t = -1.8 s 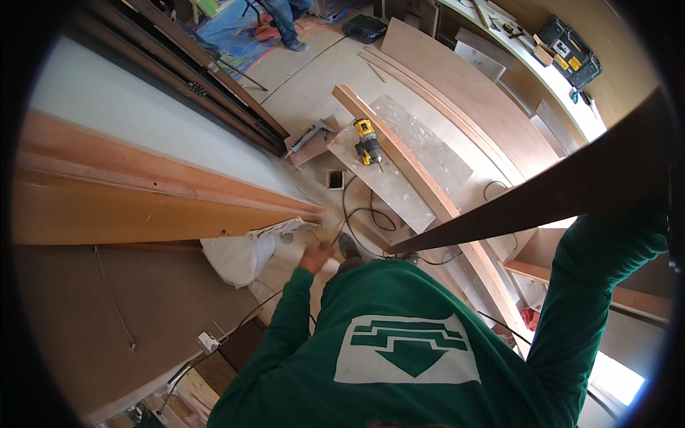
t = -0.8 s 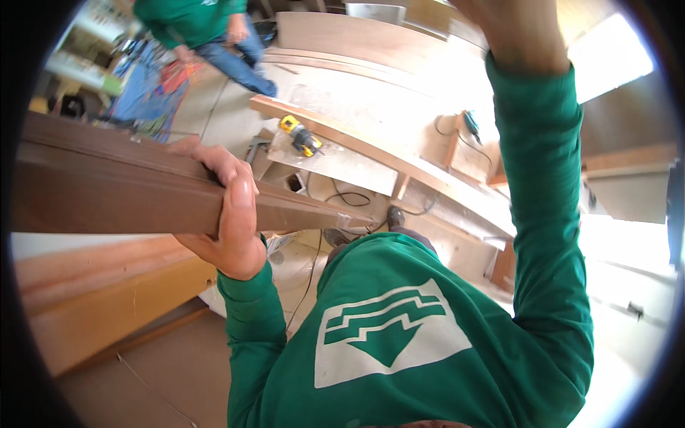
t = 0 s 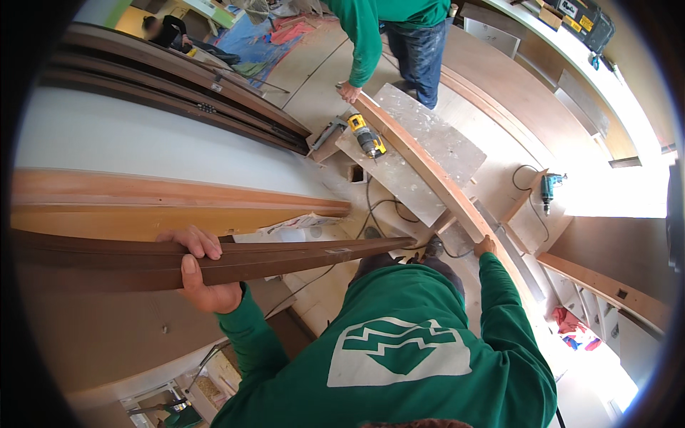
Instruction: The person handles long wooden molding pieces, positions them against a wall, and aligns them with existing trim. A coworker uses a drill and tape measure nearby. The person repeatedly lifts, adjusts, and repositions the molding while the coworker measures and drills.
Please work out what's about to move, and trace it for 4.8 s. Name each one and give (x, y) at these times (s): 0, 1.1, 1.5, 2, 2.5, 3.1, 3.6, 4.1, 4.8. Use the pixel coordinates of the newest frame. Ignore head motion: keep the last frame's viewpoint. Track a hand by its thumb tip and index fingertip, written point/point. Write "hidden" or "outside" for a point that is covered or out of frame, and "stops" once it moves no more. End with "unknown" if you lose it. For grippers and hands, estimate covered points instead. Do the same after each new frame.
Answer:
long dark brown molding: (219, 264) (186, 270) (197, 282) (195, 287) (196, 288) (195, 290) (137, 280) (132, 280) (195, 301)
long light wooden board: (462, 209) (451, 196) (457, 204) (457, 201) (457, 201) (459, 204) (448, 192) (436, 179) (454, 196)
left hand: (189, 261)/(175, 226) (196, 262)/(181, 239) (199, 275)/(182, 249) (196, 276)/(178, 252) (195, 275)/(178, 253) (204, 277)/(184, 258) (207, 269)/(188, 261) (208, 272)/(190, 265) (194, 291)/(179, 270)
right hand: (478, 246)/(485, 238) (476, 257)/(485, 240) (478, 257)/(485, 240) (477, 256)/(486, 239) (477, 256)/(485, 239) (474, 260)/(484, 243) (471, 232)/(484, 216) (465, 218)/(475, 204) (473, 242)/(480, 231)

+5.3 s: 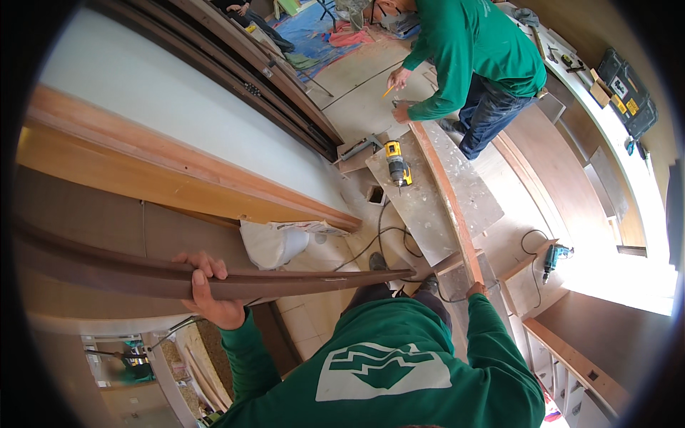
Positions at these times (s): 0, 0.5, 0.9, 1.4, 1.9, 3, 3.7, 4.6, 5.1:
left hand: (196, 274)/(184, 249) (198, 267)/(185, 243) (200, 266)/(187, 243) (205, 267)/(186, 244) (202, 264)/(189, 241) (200, 258)/(187, 237) (200, 258)/(188, 237) unknown

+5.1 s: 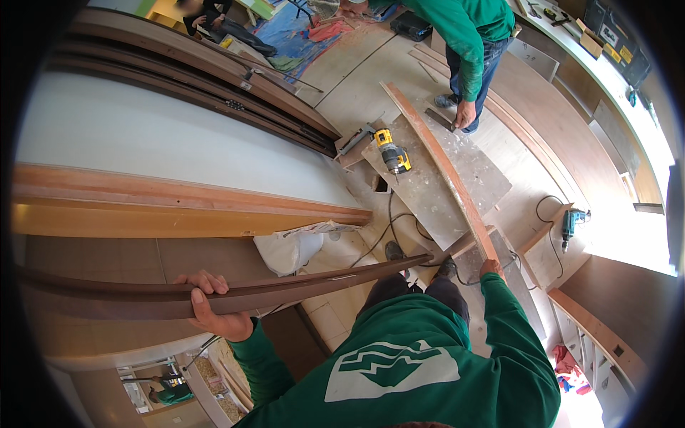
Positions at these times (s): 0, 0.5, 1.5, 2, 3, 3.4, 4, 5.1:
long dark brown molding: (198, 302) (203, 302) (230, 265) (230, 236) (216, 252) (214, 266) (222, 259) (186, 257)
long light wooden board: (475, 221) (475, 224) (479, 262) (479, 262) (479, 262) (475, 230) stops
left hand: (196, 291)/(184, 272) (194, 291)/(182, 272) (195, 257)/(190, 225) (194, 216)/(199, 191) (194, 244)/(196, 220) (195, 258)/(194, 235) (186, 251)/(188, 226) (198, 256)/(187, 227)
right hand: (487, 266)/(487, 266) (487, 266)/(486, 266) (448, 283)/(453, 285) (422, 285)/(433, 293) (445, 288)/(452, 287) (465, 257)/(471, 253) (394, 293)/(399, 295) (401, 285)/(406, 284)

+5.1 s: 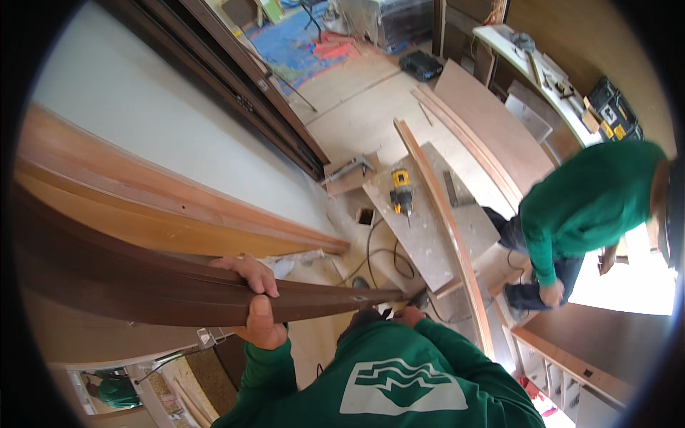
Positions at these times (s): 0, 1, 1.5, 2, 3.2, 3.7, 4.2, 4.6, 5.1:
long dark brown molding: (230, 297) (255, 270) (245, 278) (246, 280) (272, 283) (267, 291) (266, 296) stops
long light wooden board: (463, 262) (463, 262) (471, 269) (473, 266) hidden (474, 273) stops
left hand: (257, 300)/(229, 251) (257, 265)/(235, 221) (277, 275)/(248, 238) (278, 280)/(248, 241) (265, 277)/(241, 230) (261, 285)/(234, 240) (263, 290)/(236, 245) stops
right hand: (391, 321)/(394, 319) (449, 311)/(451, 309) (454, 309)/(470, 296) (450, 308)/(469, 294) unknown

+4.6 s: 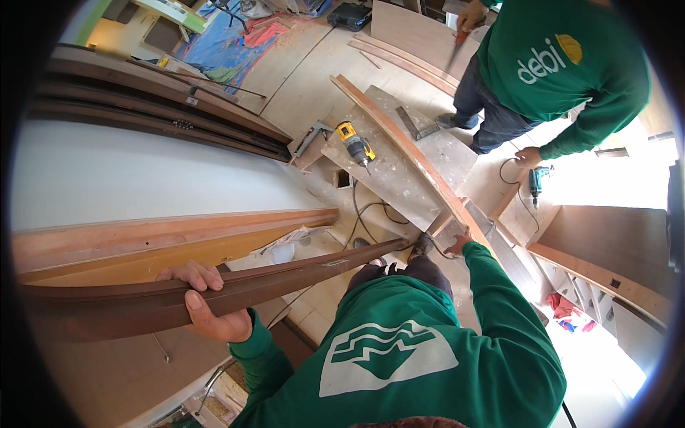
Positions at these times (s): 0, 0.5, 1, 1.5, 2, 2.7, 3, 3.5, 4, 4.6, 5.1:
long dark brown molding: (201, 297) (202, 295) (198, 292) (198, 290) (202, 287) (202, 287) (202, 289) (205, 294) (242, 288) (261, 279) (258, 282)
left hand: (188, 295)/(169, 264) (189, 293)/(172, 263) (187, 290)/(169, 260) (187, 287)/(171, 258) (187, 284)/(172, 253) (191, 286)/(170, 253) (189, 286)/(172, 254) (192, 292)/(172, 259) (168, 285)/(160, 260) (176, 267)/(165, 244) (179, 276)/(164, 247)
right hand: (444, 252)/(456, 234) (443, 254)/(454, 235) (443, 252)/(455, 237) (443, 252)/(455, 236) (442, 253)/(455, 236) (441, 253)/(454, 236) (441, 253)/(454, 236) (458, 235)/(465, 223) (455, 217)/(455, 216) stops

